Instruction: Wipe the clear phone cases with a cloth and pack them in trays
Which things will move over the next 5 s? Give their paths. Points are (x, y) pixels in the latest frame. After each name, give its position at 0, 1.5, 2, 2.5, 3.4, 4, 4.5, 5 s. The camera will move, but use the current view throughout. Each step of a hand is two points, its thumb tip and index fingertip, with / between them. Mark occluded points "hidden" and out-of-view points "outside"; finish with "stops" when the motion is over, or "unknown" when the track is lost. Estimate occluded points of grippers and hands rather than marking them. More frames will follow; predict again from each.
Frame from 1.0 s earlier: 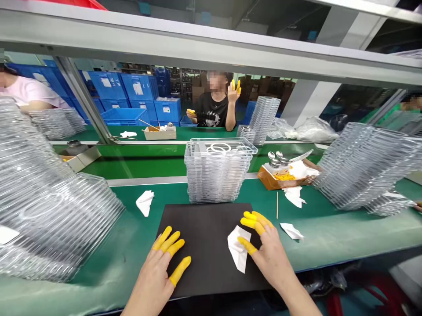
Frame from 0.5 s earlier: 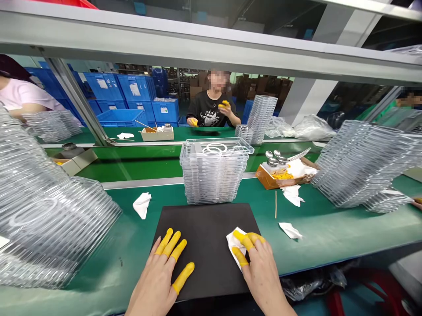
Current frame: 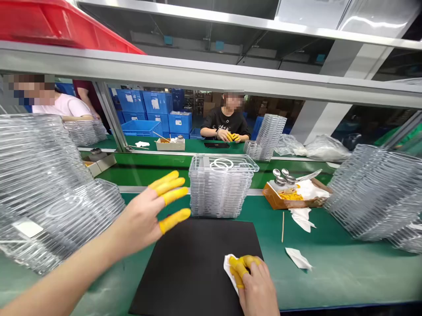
white wiping cloth: (231, 270) (280, 180) (281, 181) (282, 182) (205, 289) (196, 272) (218, 307) (207, 271)
clear phone case with white ring: (224, 164) hidden (223, 288) (223, 289) (223, 292) (225, 293) (224, 292) (221, 289)
right hand: (244, 277)/(238, 278) (283, 181)/(288, 179) unknown

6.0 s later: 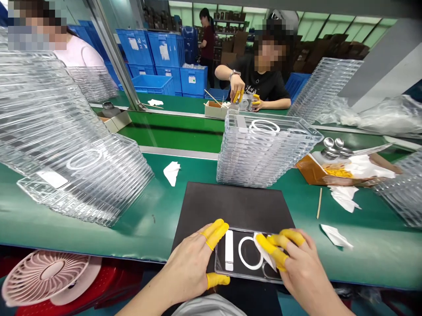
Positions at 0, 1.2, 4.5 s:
white wiping cloth: (264, 250) (247, 254) hidden
left hand: (224, 277)/(228, 224) (221, 270)/(226, 226) (221, 267)/(224, 227)
right hand: (268, 252)/(249, 250) (256, 261)/(250, 267) unknown

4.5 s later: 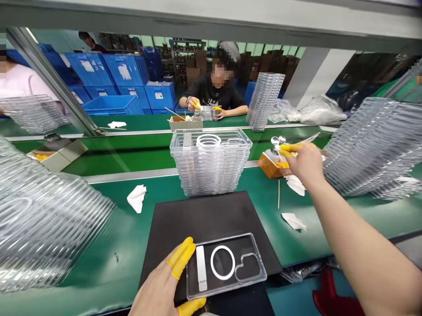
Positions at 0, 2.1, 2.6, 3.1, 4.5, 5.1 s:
white wiping cloth: hidden hidden hidden (241, 260) (250, 293) (276, 294)
clear phone case with white ring: (225, 263) hidden hidden (225, 304) (224, 299) (226, 298)
left hand: (196, 290)/(191, 246) (201, 255)/(199, 242) unknown

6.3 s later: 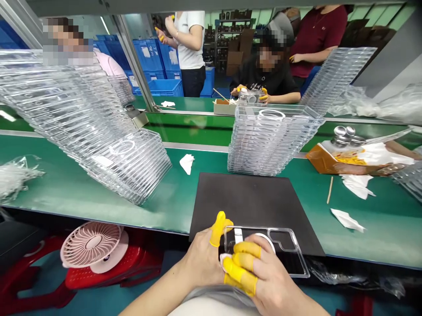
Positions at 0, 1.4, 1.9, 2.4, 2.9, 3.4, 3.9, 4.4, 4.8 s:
white wiping cloth: (225, 261) (320, 248) (363, 139) (339, 142) (255, 230) (235, 248) (223, 271) (220, 273) (239, 274)
clear phone case with white ring: (264, 252) (265, 251) (260, 252) (255, 253) (250, 259) (253, 260) (257, 260) (256, 261) (251, 260)
left hand: (246, 267)/(241, 234) (244, 274)/(242, 224) unknown
right hand: (236, 267)/(217, 263) (325, 252)/(328, 243) (376, 136)/(374, 135) (344, 137)/(344, 142) (262, 238)/(256, 239) (249, 255)/(235, 254) (233, 265)/(228, 280) (237, 271)/(232, 291) (252, 269)/(241, 279)

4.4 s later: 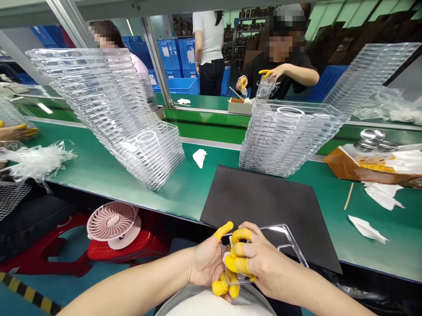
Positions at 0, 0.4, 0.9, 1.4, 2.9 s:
white wiping cloth: (227, 259) (245, 263) (255, 244) (316, 247) (265, 255)
clear phone case with white ring: (262, 255) (258, 253) (258, 252) (263, 255) (270, 249)
left hand: (228, 224)/(250, 264) (228, 223)/(247, 264) (229, 222)/(247, 262) (232, 231)/(247, 264) (241, 271)/(239, 216)
right hand: (243, 259)/(238, 276) (259, 260)/(247, 268) (264, 251)/(249, 256) (329, 249)/(327, 241) (287, 270)/(271, 259)

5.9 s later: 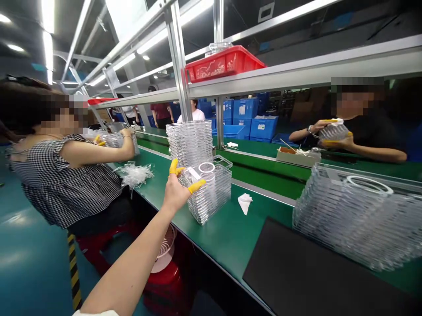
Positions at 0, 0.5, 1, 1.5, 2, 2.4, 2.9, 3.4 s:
white wiping cloth: hidden hidden hidden outside outside outside (302, 289) outside
clear phone case with white ring: (206, 170) (207, 174) (215, 172) stops
clear phone case with white ring: (369, 186) (369, 186) (369, 186) (364, 296) outside outside outside outside
left hand: (203, 182)/(177, 160) (211, 194)/(196, 172) (363, 199)/(356, 178) (323, 287)/(373, 303) outside/(306, 269) outside/(303, 275) outside/(303, 273) outside/(301, 268)

